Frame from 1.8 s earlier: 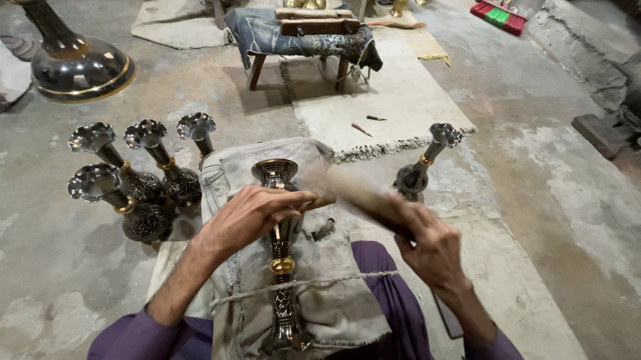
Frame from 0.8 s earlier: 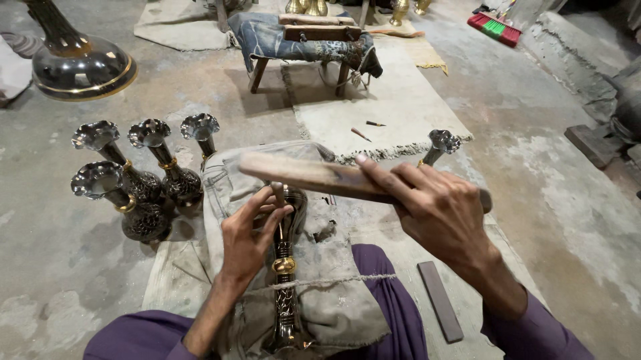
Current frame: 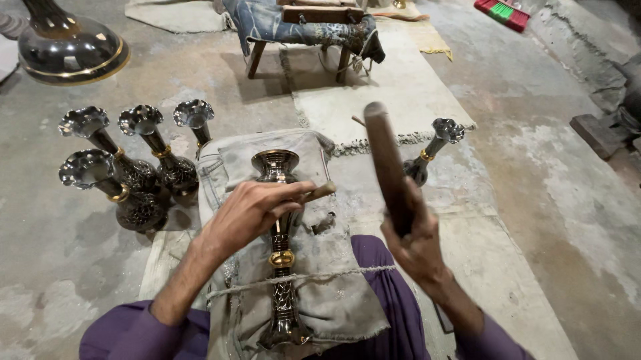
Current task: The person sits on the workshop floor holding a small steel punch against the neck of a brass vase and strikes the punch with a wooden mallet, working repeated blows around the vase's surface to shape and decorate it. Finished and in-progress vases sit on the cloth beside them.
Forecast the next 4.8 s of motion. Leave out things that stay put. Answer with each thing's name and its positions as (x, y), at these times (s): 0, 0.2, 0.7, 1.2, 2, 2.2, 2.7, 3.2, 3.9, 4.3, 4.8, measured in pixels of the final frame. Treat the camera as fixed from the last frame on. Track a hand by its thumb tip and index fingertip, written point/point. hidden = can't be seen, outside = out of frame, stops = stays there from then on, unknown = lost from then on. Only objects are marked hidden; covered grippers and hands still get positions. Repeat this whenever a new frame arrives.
long wooden mallet stick: (391, 175) (374, 189) (357, 199) (377, 211) (425, 175) (419, 148) (380, 165) (358, 147) (351, 163) (369, 159) (288, 160)
small steel punch: (314, 194) (303, 174) (326, 191) (326, 197) (313, 183) (310, 178) (306, 176) (280, 178) (271, 187) (261, 185) (266, 191)
left hand: (295, 212)/(307, 189) (299, 193)/(312, 167) (304, 205)/(325, 183) (307, 208)/(327, 191) (300, 199)/(315, 173) (300, 198)/(308, 166) (297, 195)/(300, 167) (285, 195)/(276, 169) (282, 199)/(272, 180) (278, 194)/(254, 173) (277, 198)/(259, 180)
right hand: (384, 211)/(406, 172) (388, 235)/(392, 188) (374, 246)/(379, 205) (384, 240)/(388, 223) (392, 220)/(409, 184) (400, 204)/(420, 165) (407, 184)/(398, 151) (387, 151)/(343, 128) (370, 161)/(334, 140) (391, 167)/(354, 143) (341, 159)/(309, 127)

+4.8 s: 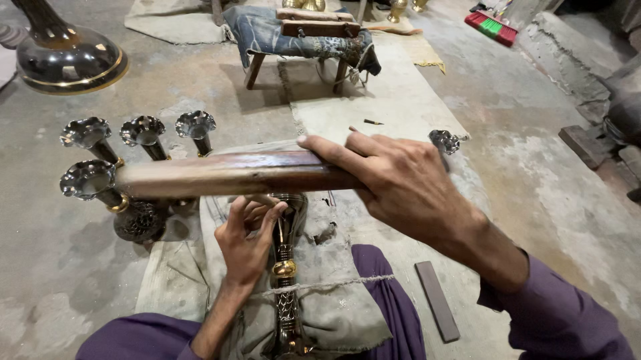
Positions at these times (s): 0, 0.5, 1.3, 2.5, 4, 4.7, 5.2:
long wooden mallet stick: (290, 171) (319, 142) (358, 180) (360, 202) (387, 173) (318, 144) (300, 160)
small steel punch: (266, 201) (274, 192) (302, 193) (318, 203) (312, 203) (277, 196) (259, 204)
left hand: (277, 208)/(260, 190) (280, 207)/(269, 180) (296, 211)/(298, 184) (300, 218)/(316, 198) (297, 222)/(309, 195) (282, 215)/(277, 186) (274, 219)/(260, 196)
right hand: (343, 171)/(312, 139) (367, 179)/(351, 128) (388, 189)/(376, 167) (389, 234)/(383, 211) (389, 216)/(392, 177) (366, 165)/(348, 129) (332, 153)/(298, 135)

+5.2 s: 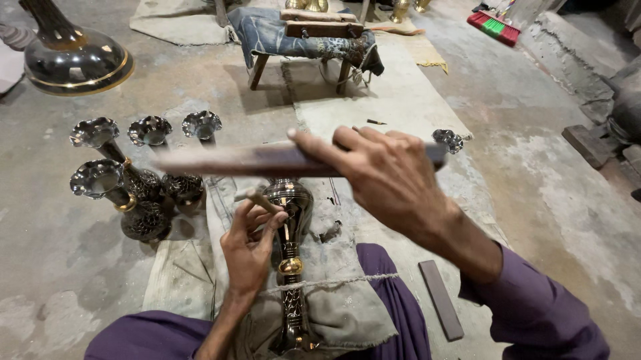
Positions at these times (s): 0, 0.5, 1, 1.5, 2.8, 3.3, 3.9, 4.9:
long wooden mallet stick: (306, 159) (337, 166) (311, 158) (318, 168) (376, 215) (376, 217) (398, 208) (419, 262)
small steel punch: (264, 203) (270, 199) (274, 202) (284, 199) (328, 211) (326, 210) (324, 204) (333, 225)
left hand: (279, 218)/(265, 195) (283, 215)/(270, 191) (281, 217)/(268, 190) (287, 215)/(280, 190) (309, 216)/(330, 203) (305, 214)/(332, 205) (309, 217)/(330, 198) (303, 214)/(341, 213)
right hand: (337, 152)/(304, 134) (376, 170)/(341, 153) (370, 182)/(346, 149) (368, 184)/(351, 154) (391, 242)/(395, 223) (383, 249)/(385, 238) (378, 258)/(386, 240) (392, 258)/(402, 247)

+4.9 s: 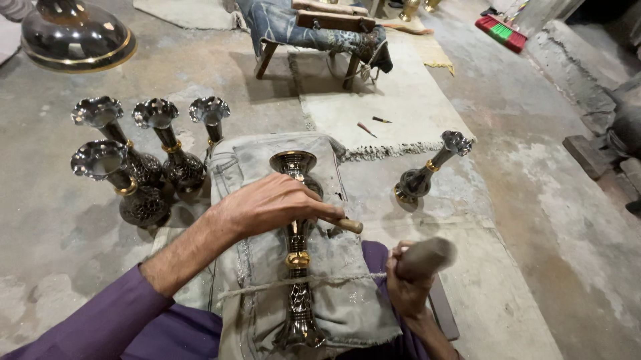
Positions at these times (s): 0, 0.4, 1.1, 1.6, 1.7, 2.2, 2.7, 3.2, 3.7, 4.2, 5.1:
long wooden mallet stick: (421, 262) (422, 228) (372, 175) (349, 168) (339, 153) (312, 148) (331, 149) (390, 190) (375, 222) (397, 212) (408, 248)
small steel punch: (340, 221) (336, 212) (307, 189) (282, 188) (278, 186) (261, 192) (286, 187) (320, 204) (313, 206) (330, 192) (345, 221)
left hand: (310, 208)/(348, 209) (302, 204)/(341, 198) (299, 205)/(305, 179) (286, 202)/(281, 176) (286, 202)/(278, 177) (281, 204)/(263, 186) (295, 204)/(291, 179) (304, 216)/(324, 198) (303, 218)/(326, 203) (312, 210)/(328, 184) (323, 215)/(351, 207)
right hand: (393, 257)/(404, 247) (401, 246)/(414, 229) (420, 201)/(407, 167) (406, 188)/(362, 148) (394, 160)/(350, 120) (342, 138)/(309, 121) (394, 169)/(372, 137) (399, 222)/(404, 191) (402, 242)/(406, 222) (390, 242)/(400, 231) (383, 249)/(388, 255)

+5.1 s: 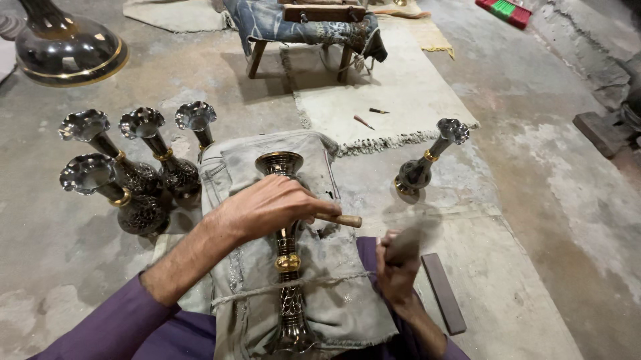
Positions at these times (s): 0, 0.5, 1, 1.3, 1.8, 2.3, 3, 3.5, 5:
long wooden mallet stick: (409, 242) (374, 211) (376, 203) (376, 192) (381, 139) (352, 151) (379, 171) (415, 197) (353, 310)
small steel punch: (339, 219) (333, 206) (324, 196) (310, 192) (281, 191) (293, 186) (321, 190) (333, 203) (258, 259)
left hand: (316, 215)/(344, 204) (309, 215)/(333, 195) (306, 209)/(321, 191) (302, 206)/(312, 183) (287, 203)/(277, 176) (294, 203)/(289, 176) (307, 212)/(317, 184) (312, 217)/(330, 198) (280, 270)/(258, 253)
right hand: (383, 244)/(388, 250) (388, 236)/(389, 224) (396, 229)/(397, 210) (404, 224)/(404, 194) (394, 176)/(405, 137) (384, 158)/(378, 136) (398, 202)/(398, 177) (398, 217)/(409, 198) (303, 334)/(308, 331)

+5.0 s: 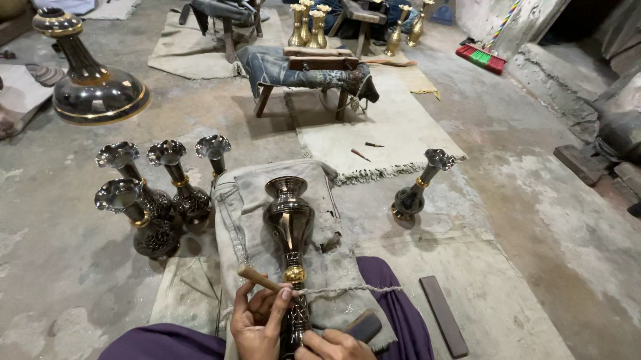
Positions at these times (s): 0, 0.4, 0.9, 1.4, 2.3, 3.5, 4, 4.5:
long wooden mallet stick: (356, 333) (398, 273) (388, 208) (377, 200) (367, 150) (332, 130) (348, 151) (360, 161)
small steel punch: (263, 281) (238, 223) (287, 177) (297, 174) (287, 179) (279, 184) (281, 188) (289, 189)
left hand: (284, 292)/(263, 276) (253, 237)/(235, 218) (288, 199)/(284, 169) (297, 198)/(296, 168) (295, 199)/(287, 174) (292, 202)/(274, 178) (294, 204)/(279, 182) (296, 209)/(286, 182)
right hand: (306, 359)/(311, 355) (357, 309)/(370, 301) (390, 250)/(393, 221) (399, 221)/(383, 188) (394, 168)/(364, 125) (369, 148)/(330, 116) (367, 158)/(329, 121) (385, 170)/(347, 140)

